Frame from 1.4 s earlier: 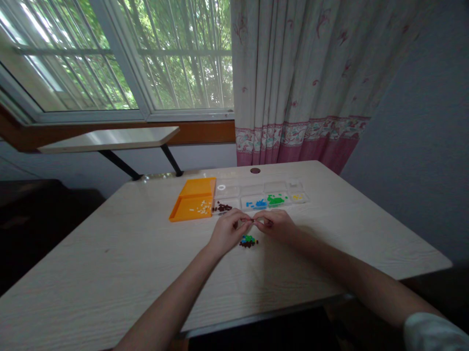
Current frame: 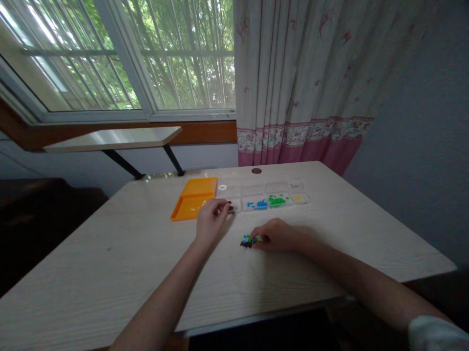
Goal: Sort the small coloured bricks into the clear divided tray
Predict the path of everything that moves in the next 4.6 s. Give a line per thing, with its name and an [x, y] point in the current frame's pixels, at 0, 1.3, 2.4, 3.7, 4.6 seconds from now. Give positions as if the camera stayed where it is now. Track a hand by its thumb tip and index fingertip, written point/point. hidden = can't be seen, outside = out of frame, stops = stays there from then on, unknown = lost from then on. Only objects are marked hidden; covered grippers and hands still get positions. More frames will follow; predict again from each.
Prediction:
small green brick: [254, 239] [252, 236] [252, 227] [270, 200] hidden
left hand: [228, 206]/[229, 205] [243, 226]/[247, 226] [249, 231]/[251, 227] [244, 233]/[248, 233] [249, 222]/[250, 228]
right hand: [257, 246]/[251, 241] [259, 237]/[253, 236] [255, 230]/[255, 225] [272, 203]/[272, 200] [254, 227]/[253, 226]

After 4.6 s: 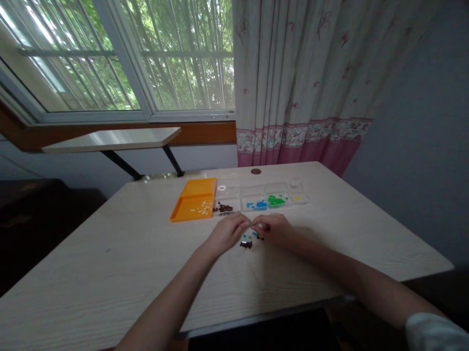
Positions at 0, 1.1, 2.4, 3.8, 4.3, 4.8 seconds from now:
small blue brick: [251, 224] [267, 206] hidden hidden hidden hidden
small brown brick: hidden hidden [261, 213] [269, 206] [265, 208] [237, 201]
left hand: [249, 223]/[250, 228] [250, 248]/[251, 245] [251, 228]/[249, 229] [240, 230]/[238, 233] [242, 240]/[243, 238] [239, 239]/[244, 240]
right hand: [253, 228]/[253, 226] [268, 209]/[268, 208] [264, 216]/[262, 214] [271, 208]/[270, 207] [267, 210]/[265, 209] [241, 201]/[240, 200]

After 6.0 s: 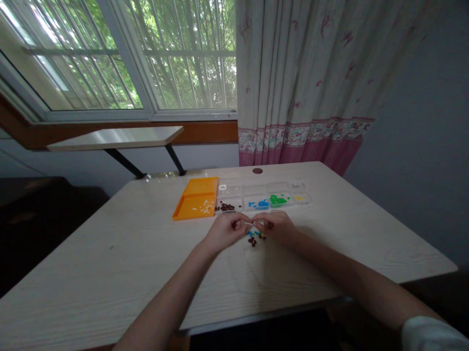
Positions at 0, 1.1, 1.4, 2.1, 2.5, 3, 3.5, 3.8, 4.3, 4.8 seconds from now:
small brown brick: [252, 222] [239, 206] [224, 202] hidden hidden hidden hidden hidden hidden hidden
small brown brick: [264, 237] [262, 236] [262, 236] [255, 225] [254, 223] [242, 210] [238, 206] [224, 202] hidden hidden
small green brick: hidden hidden hidden hidden [259, 233] [259, 233] [259, 231] [258, 228] [253, 224] [253, 224]
left hand: [248, 225]/[249, 224] [235, 210]/[235, 208] [223, 205]/[223, 204] [250, 228]/[253, 226] [250, 226]/[251, 225] [241, 215]/[241, 213] [236, 210]/[235, 209] [224, 204]/[222, 204] [249, 227]/[250, 225] [249, 228]/[251, 226]
right hand: [255, 224]/[253, 221] [268, 240]/[264, 238] [268, 239]/[265, 239] [256, 226]/[257, 228] [256, 223]/[257, 226] [262, 234]/[261, 231] [263, 230]/[262, 230] [261, 227]/[262, 228] [256, 223]/[257, 226] [255, 222]/[255, 227]

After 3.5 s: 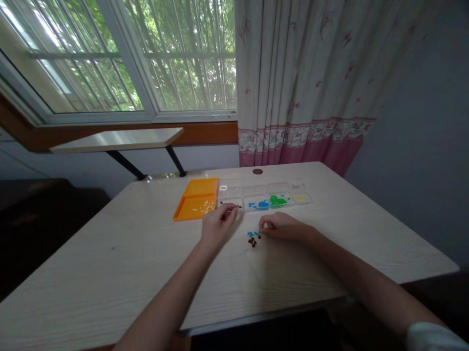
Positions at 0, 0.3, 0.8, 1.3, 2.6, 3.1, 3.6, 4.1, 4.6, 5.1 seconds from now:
small brown brick: [239, 207] [225, 203] hidden hidden hidden hidden hidden hidden hidden hidden
small green brick: [259, 231] [259, 228] [254, 224] [253, 225] [268, 206] [274, 199] hidden hidden hidden hidden
small white brick: hidden hidden hidden hidden hidden hidden [246, 232] [251, 224] stops
left hand: [236, 210]/[236, 209] [224, 205]/[223, 205] [249, 227]/[251, 225] [250, 228]/[252, 227] [240, 233]/[245, 230] [241, 234]/[245, 233] [243, 234]/[245, 233] [248, 227]/[249, 228] [254, 222]/[252, 223] [254, 225]/[251, 226]
right hand: [263, 231]/[262, 230] [262, 228]/[263, 228] [256, 224]/[257, 227] [255, 222]/[256, 227] [268, 209]/[265, 205] [276, 201]/[274, 199] [264, 213]/[261, 212] [255, 227]/[252, 224] [255, 222]/[253, 221] [256, 223]/[252, 222]

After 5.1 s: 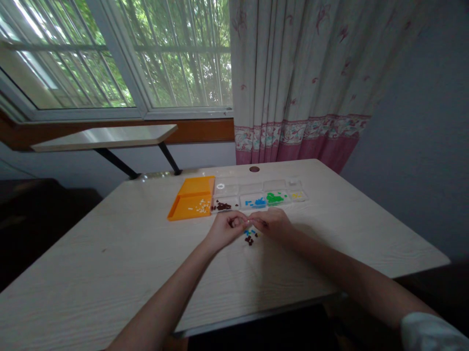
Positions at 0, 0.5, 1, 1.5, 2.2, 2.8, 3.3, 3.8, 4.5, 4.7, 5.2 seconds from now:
small white brick: [248, 219] [243, 214] [240, 208] [201, 202] hidden hidden hidden hidden hidden hidden hidden
small blue brick: hidden [253, 231] [252, 229] [254, 222] [250, 221] [248, 218] [251, 213] [262, 204] [264, 198] hidden hidden
small blue brick: hidden hidden hidden [247, 232] [247, 232] [247, 232] [247, 232] [247, 232] [246, 221] stops
left hand: [251, 223]/[248, 225] [241, 213]/[241, 213] [238, 210]/[238, 210] [201, 201]/[199, 202] [249, 224]/[249, 224] [245, 220]/[245, 220] [244, 224]/[246, 223] [246, 236]/[250, 232] [245, 225]/[248, 221] [245, 222]/[248, 218] [250, 222]/[249, 220]
right hand: [253, 221]/[249, 220] [254, 229]/[254, 227] [255, 228]/[255, 229] [255, 220]/[255, 223] [252, 220]/[252, 221] [253, 219]/[251, 218] [255, 214]/[254, 212] [263, 205]/[261, 204] [267, 198]/[266, 197] [265, 201]/[262, 196] [250, 222]/[245, 217]

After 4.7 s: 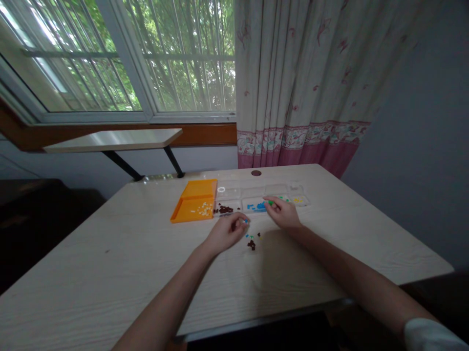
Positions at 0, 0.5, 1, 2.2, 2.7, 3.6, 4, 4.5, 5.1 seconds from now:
small blue brick: [248, 221] [250, 223] [250, 222] [265, 202] [263, 200] hidden hidden hidden hidden
small brown brick: [251, 243] [251, 243] [251, 243] [251, 243] [250, 243] [249, 229] [249, 223] [240, 210] [238, 209]
left hand: [246, 225]/[249, 222] [251, 226]/[250, 224] [250, 221]/[249, 224] [244, 237]/[246, 236] [246, 248]/[250, 240] [247, 233]/[250, 229] [248, 229]/[248, 224] [237, 214]/[237, 211] [236, 214]/[236, 209]
right hand: [266, 205]/[263, 200] [252, 226]/[246, 221] [252, 224]/[249, 221] [267, 204]/[265, 200] [267, 203]/[265, 199] [249, 229]/[250, 231] [250, 224]/[251, 227] [258, 230]/[256, 230] [263, 237]/[258, 235]

